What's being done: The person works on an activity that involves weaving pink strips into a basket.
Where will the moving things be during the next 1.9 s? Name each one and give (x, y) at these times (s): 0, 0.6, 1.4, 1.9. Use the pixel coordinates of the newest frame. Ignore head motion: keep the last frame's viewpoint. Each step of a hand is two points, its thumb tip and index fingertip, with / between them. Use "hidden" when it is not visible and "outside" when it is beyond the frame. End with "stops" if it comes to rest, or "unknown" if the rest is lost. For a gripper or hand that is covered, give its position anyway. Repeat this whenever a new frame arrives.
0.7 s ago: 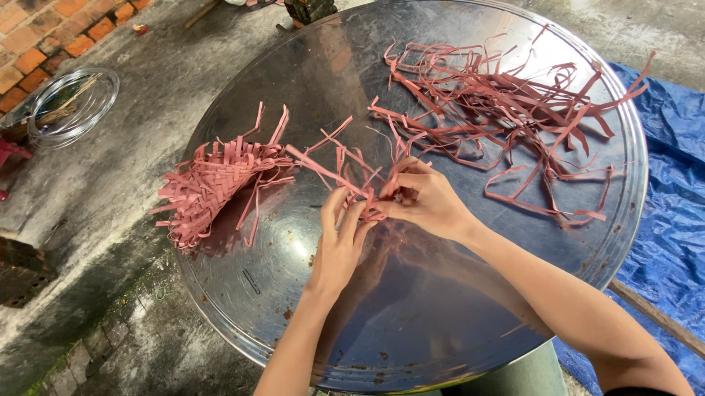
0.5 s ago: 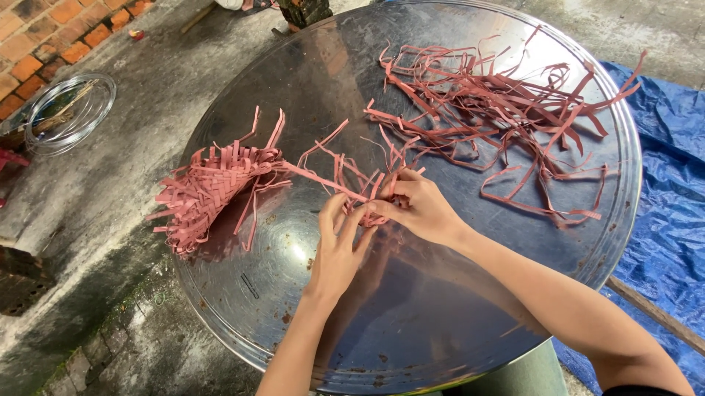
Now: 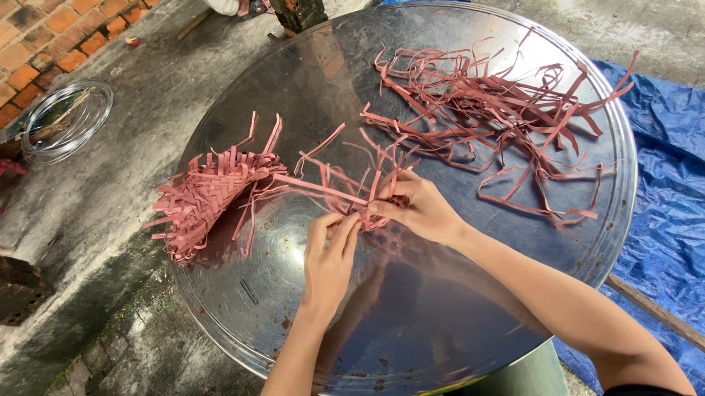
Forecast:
left hand: (357, 224)/(358, 218) (363, 233)/(365, 235) (367, 231)/(369, 236) (370, 232)/(370, 240)
right hand: (370, 207)/(376, 209) (369, 220)/(376, 223) (368, 225)/(373, 221) (366, 228)/(370, 223)

